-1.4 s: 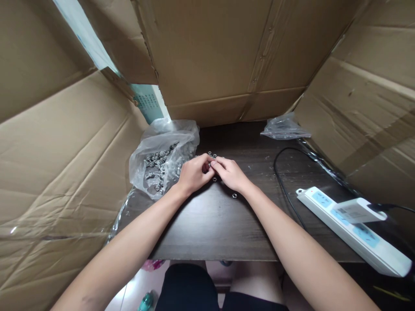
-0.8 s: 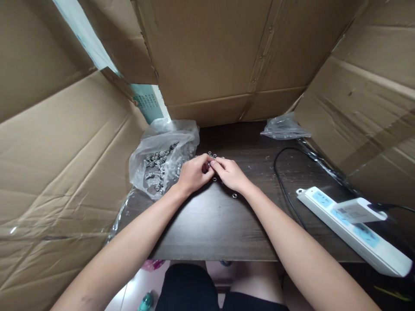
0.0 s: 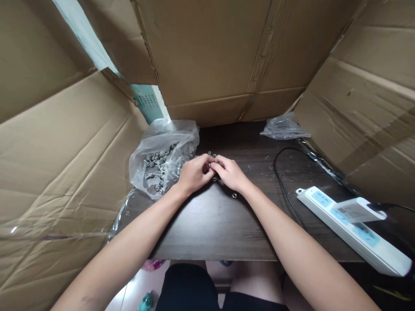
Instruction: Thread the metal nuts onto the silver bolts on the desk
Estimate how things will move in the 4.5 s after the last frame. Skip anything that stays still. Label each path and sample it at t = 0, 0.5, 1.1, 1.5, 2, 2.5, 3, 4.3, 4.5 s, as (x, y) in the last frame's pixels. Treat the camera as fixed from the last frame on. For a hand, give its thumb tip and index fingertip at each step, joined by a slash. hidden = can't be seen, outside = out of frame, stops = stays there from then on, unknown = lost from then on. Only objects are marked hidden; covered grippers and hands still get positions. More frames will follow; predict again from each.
right hand: (212, 163)/(214, 170) (212, 164)/(215, 170) (212, 164)/(213, 167) (212, 162)/(213, 166) (212, 163)/(214, 167) (212, 162)/(212, 169) (212, 163)/(216, 170) (213, 159)/(214, 160) (213, 160)/(212, 161)

